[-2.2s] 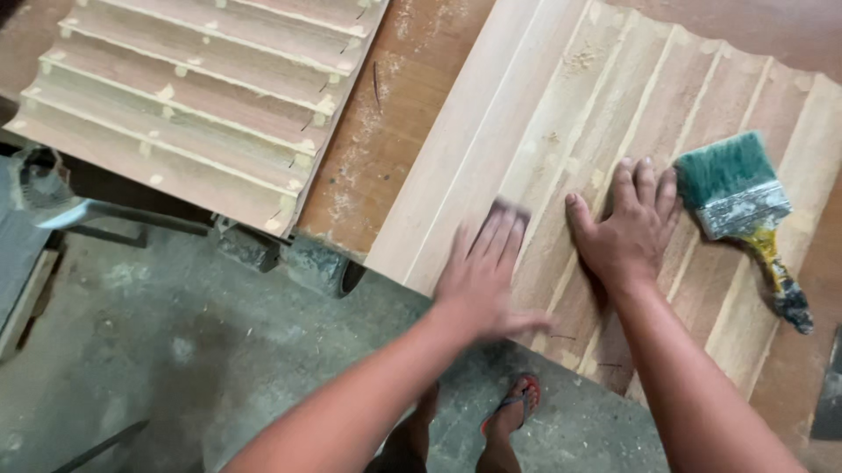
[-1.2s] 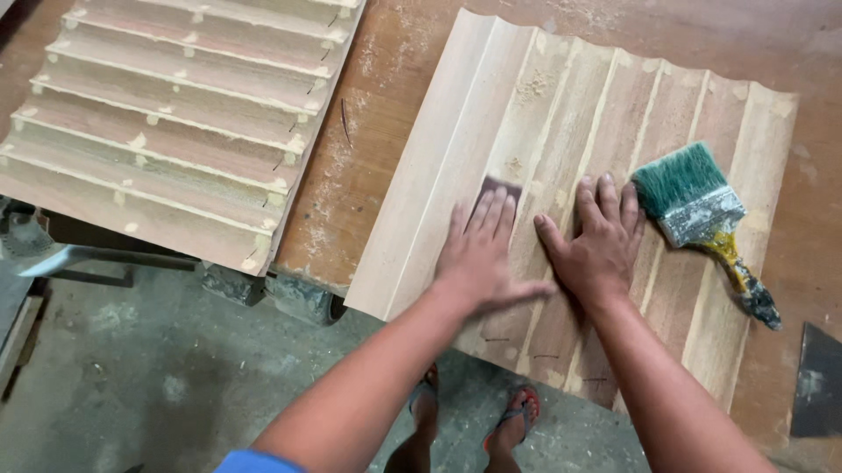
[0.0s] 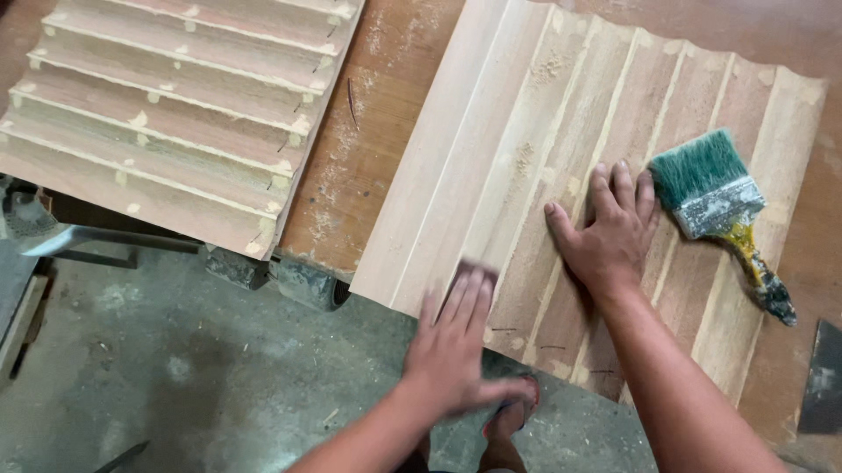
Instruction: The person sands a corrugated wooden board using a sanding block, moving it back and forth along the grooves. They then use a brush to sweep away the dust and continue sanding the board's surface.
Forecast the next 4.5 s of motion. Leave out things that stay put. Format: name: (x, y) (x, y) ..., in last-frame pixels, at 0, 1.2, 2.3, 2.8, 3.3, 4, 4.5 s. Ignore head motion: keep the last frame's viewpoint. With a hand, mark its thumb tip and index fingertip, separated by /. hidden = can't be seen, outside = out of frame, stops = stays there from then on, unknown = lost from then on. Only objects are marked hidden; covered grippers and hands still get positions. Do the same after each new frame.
maroon sandpaper block: (472, 285) (479, 278) (480, 260) (499, 325) (494, 389) (484, 297) (489, 332)
corrugated wooden board: (595, 200) (598, 198) (593, 200) (577, 221) (563, 215) (558, 197) (561, 200)
left hand: (538, 392)/(487, 280) (536, 393)/(493, 273) (543, 363)/(497, 256) (513, 392)/(518, 334) (440, 359)/(445, 327) (425, 185)/(394, 144) (424, 183)/(399, 145)
right hand: (551, 209)/(596, 168) (548, 213)/(594, 170) (548, 209)/(597, 168) (546, 227)/(581, 172) (506, 412)/(492, 370) (405, 341)/(473, 284) (391, 389)/(473, 328)

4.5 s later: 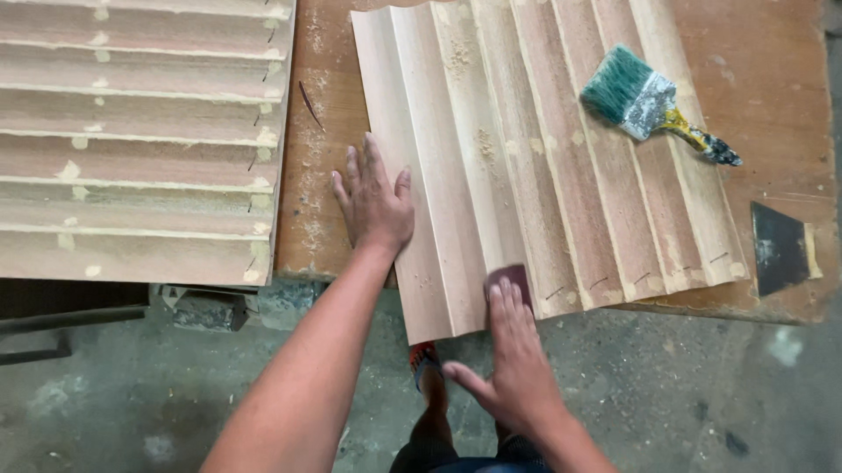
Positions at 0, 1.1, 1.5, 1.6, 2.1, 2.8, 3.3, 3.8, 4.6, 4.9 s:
maroon sandpaper block: (509, 292) (486, 201) (509, 265) (498, 206) (493, 177) (513, 291) (511, 276) (505, 242) (492, 193) (504, 235)
right hand: (435, 372)/(492, 293) (424, 262)/(473, 208) (451, 342)/(494, 264) (434, 276)/(483, 207) (428, 244)/(481, 179) (458, 390)/(501, 301) (456, 370)/(493, 280) (447, 336)/(489, 245) (440, 283)/(481, 203) (447, 326)/(490, 236)

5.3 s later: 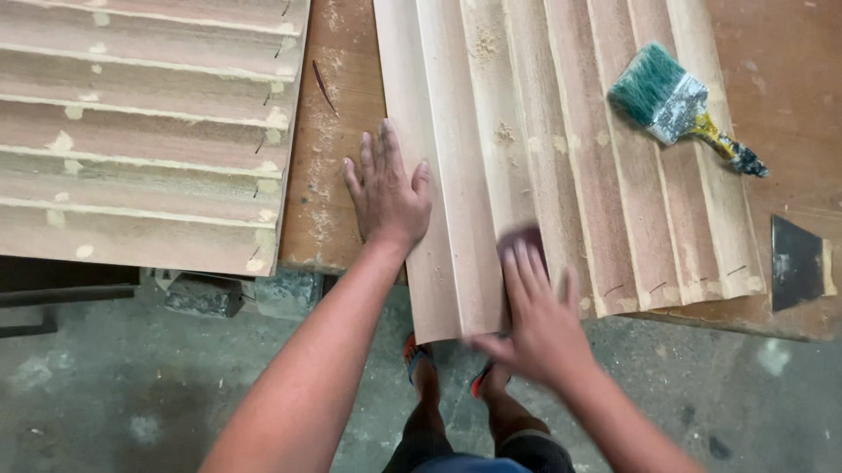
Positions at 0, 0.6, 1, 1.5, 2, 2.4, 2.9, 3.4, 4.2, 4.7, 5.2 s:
maroon sandpaper block: (522, 254) (511, 175) (520, 228) (523, 166) (522, 200) (483, 227) (499, 253) (507, 260) (508, 208) (494, 239) (511, 187)
corrugated wooden board: (559, 151) (561, 151) (561, 151) (567, 141) (567, 141) (589, 145) (582, 175) (577, 171) (582, 152) (569, 141) (566, 151)
left hand: (423, 163)/(384, 124) (424, 164)/(388, 126) (425, 166)/(388, 127) (449, 177)/(437, 111) (538, 183)/(521, 179) (484, 242)/(465, 213) (568, 294)/(514, 240) (574, 314)/(519, 249) (580, 274)/(519, 200) (568, 326)/(507, 237) (589, 270)/(521, 184)
right hand: (457, 337)/(505, 251) (448, 264)/(495, 174) (455, 322)/(501, 225) (534, 163)/(532, 148) (575, 215)/(586, 153) (564, 221)/(583, 165) (571, 223)/(583, 165) (573, 223)/(587, 163) (573, 225)/(586, 167) (538, 199)/(580, 146) (538, 199)/(581, 148)

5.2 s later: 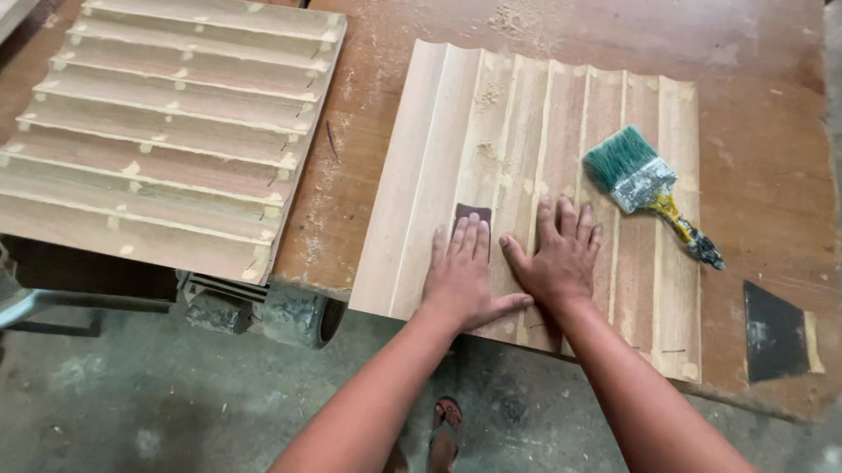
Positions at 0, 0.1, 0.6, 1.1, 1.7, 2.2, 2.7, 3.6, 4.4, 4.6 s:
maroon sandpaper block: (471, 229) (466, 252) (469, 256) (463, 274) (462, 294) (467, 254) (474, 229) (470, 251) (466, 242) (453, 302)
left hand: (534, 308)/(484, 228) (525, 343)/(479, 254) (524, 329)/(479, 244) (529, 355)/(477, 267) (532, 392)/(476, 292) (532, 333)/(479, 252) (546, 286)/(486, 218) (540, 335)/(483, 253) (536, 313)/(481, 240) (525, 390)/(466, 298)

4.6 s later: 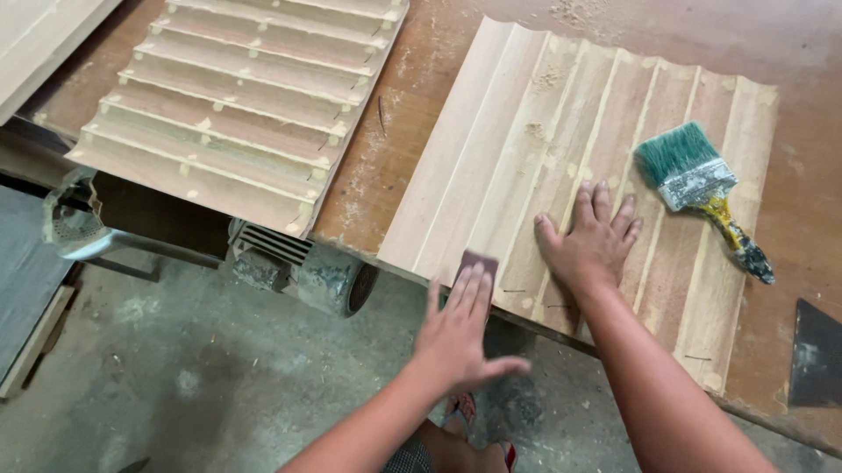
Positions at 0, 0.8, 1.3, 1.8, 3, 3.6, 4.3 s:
maroon sandpaper block: (475, 275) (486, 257) (480, 254) (486, 227) (478, 241) (468, 287) (478, 259)
left hand: (536, 367)/(489, 274) (541, 357)/(503, 253) (561, 315)/(512, 244) (562, 277)/(520, 213) (560, 299)/(513, 228) (539, 359)/(496, 279) (524, 328)/(488, 248)

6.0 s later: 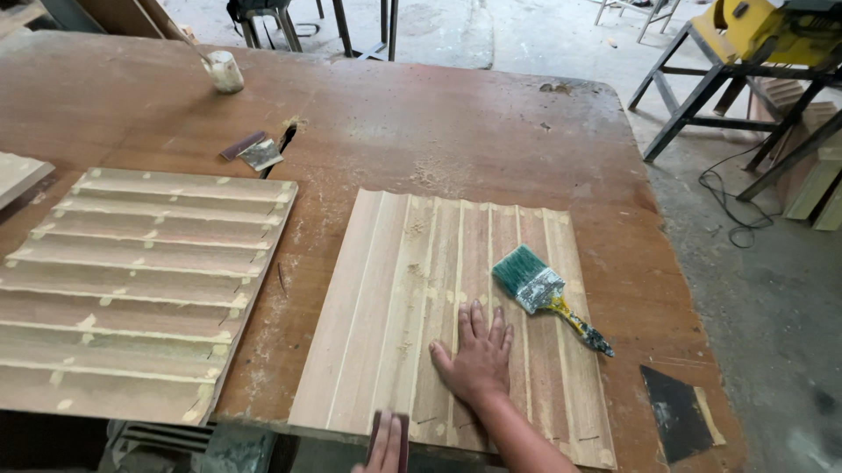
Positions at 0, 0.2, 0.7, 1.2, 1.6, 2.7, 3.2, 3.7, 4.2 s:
maroon sandpaper block: (389, 438) (394, 431) (396, 422) (394, 449) (398, 409) (394, 440) (397, 432) (392, 453) (397, 421)
left hand: (398, 460)/(397, 418) (416, 471)/(399, 406) (416, 458)/(402, 395) outside/(397, 424) (414, 463)/(401, 399) outside/(403, 421) outside/(406, 412) outside/(396, 432) (420, 459)/(401, 400)

